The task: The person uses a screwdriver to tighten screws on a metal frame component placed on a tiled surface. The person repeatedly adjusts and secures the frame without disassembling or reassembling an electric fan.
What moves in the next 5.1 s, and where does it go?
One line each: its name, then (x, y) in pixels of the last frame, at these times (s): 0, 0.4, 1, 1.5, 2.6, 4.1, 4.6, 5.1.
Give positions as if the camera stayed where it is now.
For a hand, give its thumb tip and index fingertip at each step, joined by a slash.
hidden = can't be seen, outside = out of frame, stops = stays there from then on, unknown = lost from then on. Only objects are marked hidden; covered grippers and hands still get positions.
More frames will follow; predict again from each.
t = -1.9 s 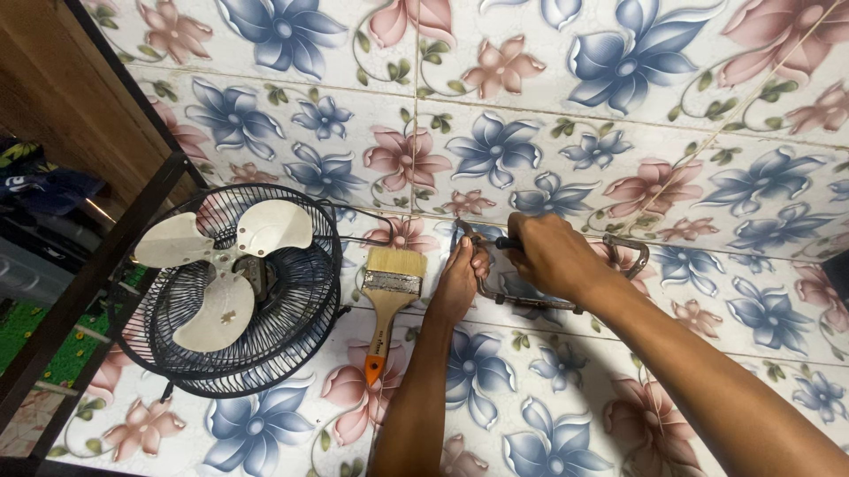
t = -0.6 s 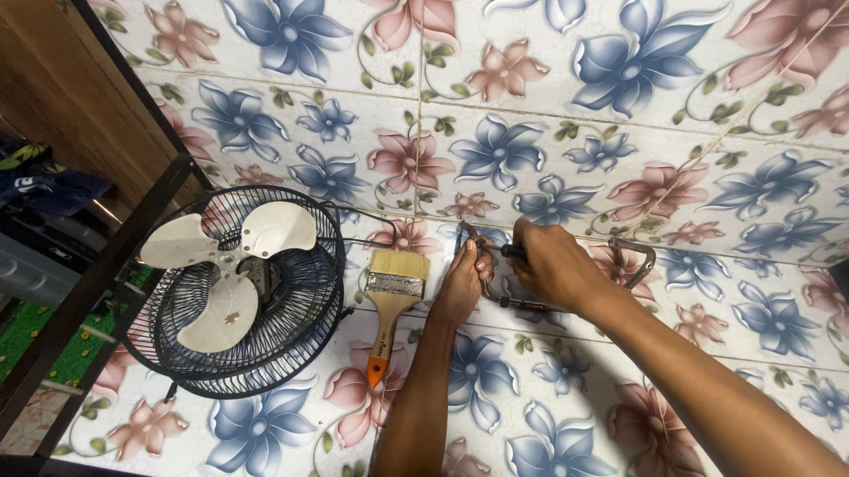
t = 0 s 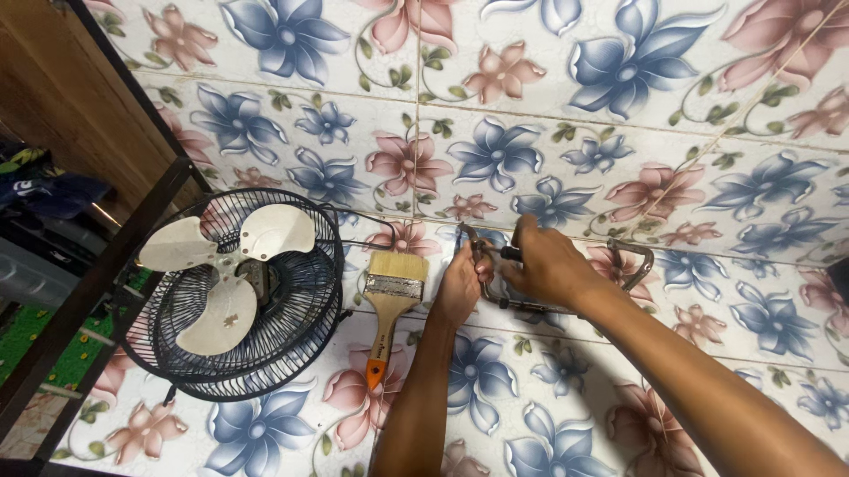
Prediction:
right hand: (501, 266)/(528, 241) (510, 256)/(525, 252) (526, 257)/(523, 241) (522, 258)/(509, 243) (514, 243)/(528, 256) (527, 257)/(507, 240) (505, 251)/(519, 258) (505, 256)/(517, 260)

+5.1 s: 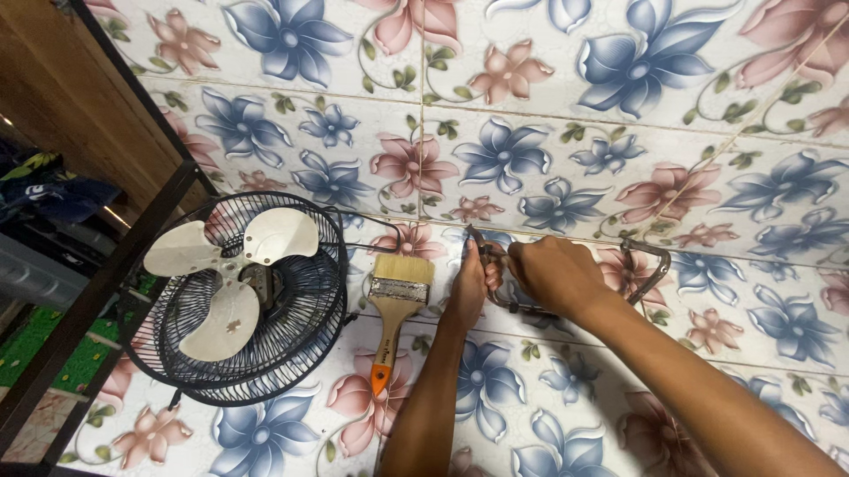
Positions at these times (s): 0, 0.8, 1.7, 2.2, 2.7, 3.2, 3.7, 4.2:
black-handled screwdriver: (505, 257) (515, 253) (514, 256) (511, 256) (515, 260) (515, 254) (515, 262) (524, 260)
right hand: (510, 263)/(523, 266) (529, 269)/(525, 245) (512, 271)/(526, 237) (512, 258)/(532, 261) (516, 271)/(528, 259) (512, 249)/(536, 263) (521, 271)/(524, 255) (519, 251)/(534, 276)

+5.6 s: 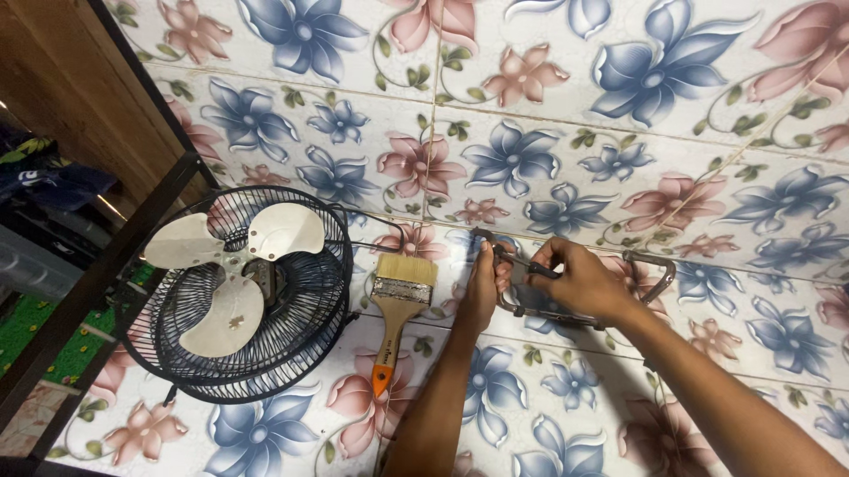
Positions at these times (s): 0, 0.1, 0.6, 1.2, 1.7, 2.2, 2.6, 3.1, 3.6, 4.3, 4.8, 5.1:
black-handled screwdriver: (533, 266) (532, 265) (531, 258) (544, 268) (543, 287) (554, 294) (560, 286) (566, 280) (568, 279) (571, 277) (570, 278) (561, 280)
bent metal frame: (573, 315) (572, 315) (572, 313) (581, 312) (593, 309) stops
small black knob: hidden hidden hidden (517, 272) (522, 283) (535, 285) (540, 277) stops
left hand: (483, 244)/(510, 255) (482, 243)/(508, 252) (481, 238)/(502, 252) (469, 238)/(493, 245) (493, 265)/(492, 269) (531, 280)/(533, 273) (532, 281)/(538, 268) (537, 282)/(539, 264) (542, 289)/(544, 271) (541, 286)/(539, 273) (541, 283)/(538, 273) (536, 279)/(537, 271)
right hand: (524, 278)/(534, 266) (527, 277)/(540, 266) (514, 268)/(523, 248) (527, 274)/(519, 275) (528, 290)/(521, 288) (537, 292)/(531, 282) (546, 288)/(536, 277) (550, 282)/(543, 280) (556, 283)/(551, 285) (556, 282)/(552, 285) (555, 284)/(550, 284) (550, 286)/(539, 272)

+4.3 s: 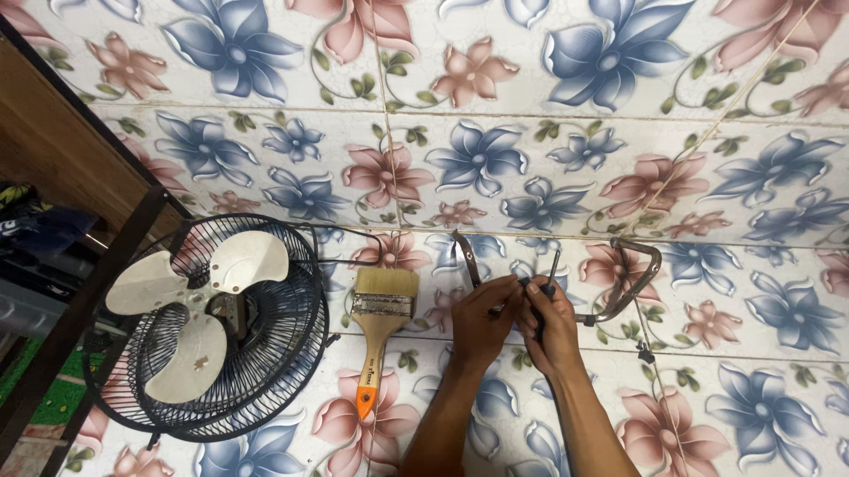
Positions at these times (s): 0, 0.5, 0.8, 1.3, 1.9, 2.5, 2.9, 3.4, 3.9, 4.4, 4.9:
black-handled screwdriver: (550, 281) (549, 282) (541, 284) (541, 285) (545, 284) (503, 260) (490, 252) (488, 252) (515, 271) (505, 266) (505, 266)
bent metal frame: (574, 317) (574, 317) (574, 317) (574, 317) (574, 317) (553, 319) (548, 317) stops
left hand: (518, 294)/(515, 281) (517, 292)/(513, 280) (511, 288)/(512, 279) (513, 288)/(517, 281) (514, 294)/(518, 284) (454, 267)/(447, 248) (463, 266)/(460, 245) stops
right hand: (535, 288)/(532, 291) (534, 289)/(529, 290) (529, 292)/(518, 278) (533, 290)/(521, 281) (530, 293)/(520, 282) (485, 266)/(481, 258) (472, 257)/(470, 251) (476, 262)/(478, 253) (508, 280)/(510, 261) (497, 274)/(496, 258) (499, 275)/(488, 258)

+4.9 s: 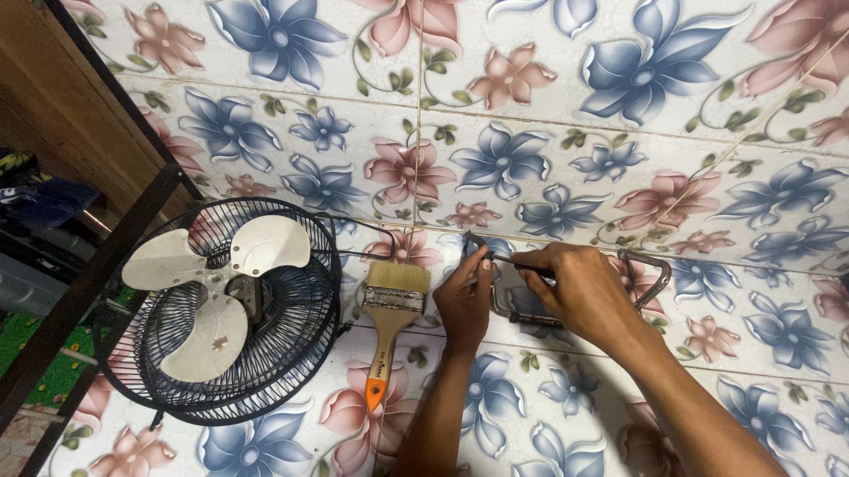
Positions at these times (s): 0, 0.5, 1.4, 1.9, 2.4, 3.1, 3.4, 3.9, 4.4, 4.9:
black-handled screwdriver: (533, 266) (517, 258) (517, 253) (515, 256) (504, 262) (507, 259) (498, 261) (505, 262) stops
right hand: (528, 274)/(516, 258) (515, 274)/(510, 239) (519, 264)/(529, 248) (507, 266)/(532, 246) (509, 267)/(517, 262) (513, 263)/(524, 251) (505, 261)/(518, 265) (506, 261)/(528, 252) (527, 271)/(528, 250) (500, 271)/(529, 245)

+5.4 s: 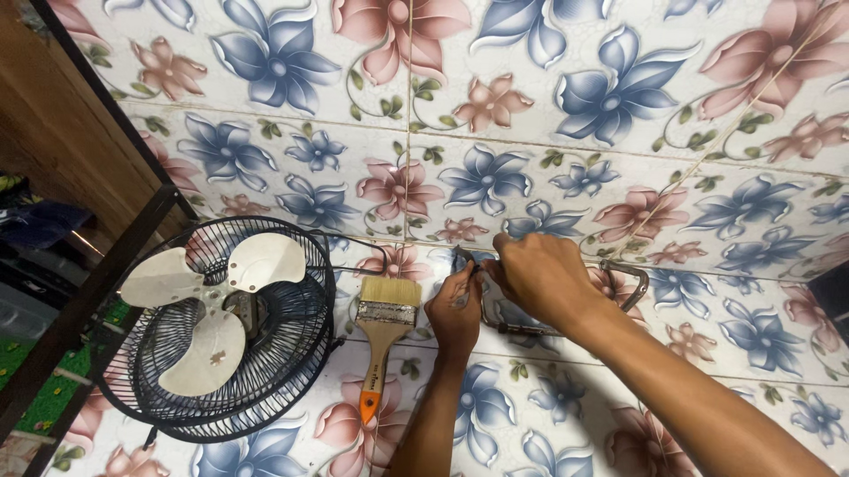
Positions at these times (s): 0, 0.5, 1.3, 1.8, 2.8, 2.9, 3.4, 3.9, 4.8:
left hand: (478, 276)/(472, 262) (478, 278)/(472, 263) (466, 275)/(457, 262) (464, 269)/(480, 281) stops
right hand: (491, 264)/(509, 257) (510, 271)/(514, 259) (498, 280)/(502, 255) (504, 271)/(496, 258) (511, 267)/(501, 258) (507, 269)/(499, 263) (487, 273)/(509, 253) (505, 278)/(501, 264) (503, 277)/(505, 268)

